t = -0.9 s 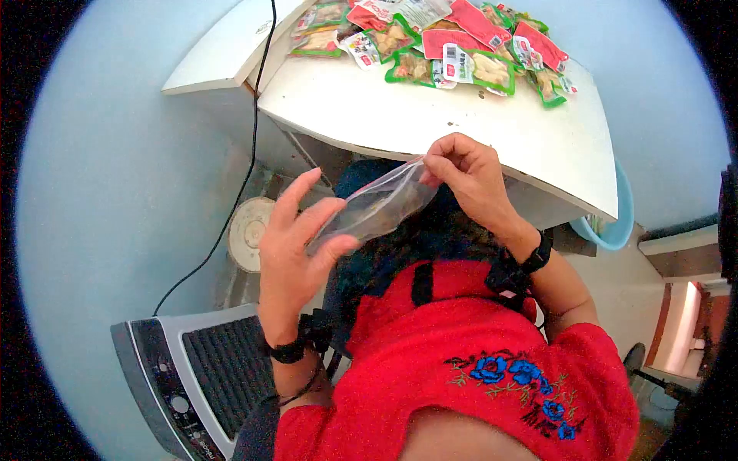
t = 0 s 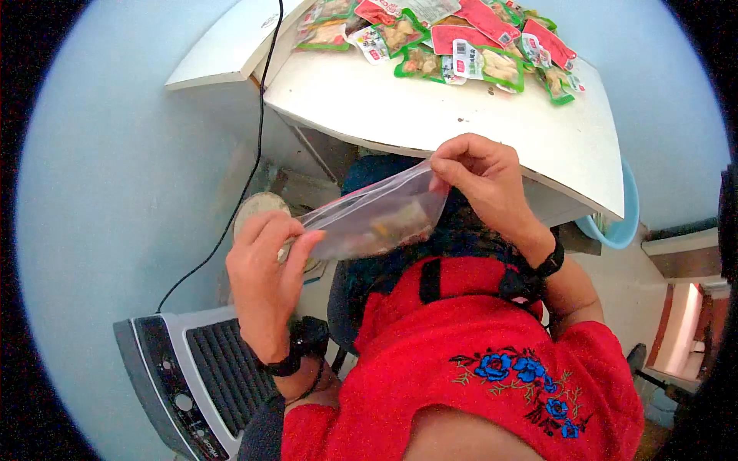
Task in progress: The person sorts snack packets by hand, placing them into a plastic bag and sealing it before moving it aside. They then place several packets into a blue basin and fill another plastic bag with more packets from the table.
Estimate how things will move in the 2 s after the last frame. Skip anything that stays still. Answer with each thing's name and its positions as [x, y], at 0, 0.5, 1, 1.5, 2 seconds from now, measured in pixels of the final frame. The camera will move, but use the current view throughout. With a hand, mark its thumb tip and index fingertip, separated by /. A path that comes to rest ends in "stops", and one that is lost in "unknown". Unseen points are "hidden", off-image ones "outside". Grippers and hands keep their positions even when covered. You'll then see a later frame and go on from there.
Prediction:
left hand: [312, 233]/[295, 230] [299, 235]/[284, 232] [286, 235]/[277, 236] [276, 233]/[267, 231] [333, 230]/[306, 197]
right hand: [435, 165]/[433, 163] [440, 159]/[438, 157] [434, 168]/[430, 143] [429, 165]/[426, 141] [424, 167]/[421, 145]

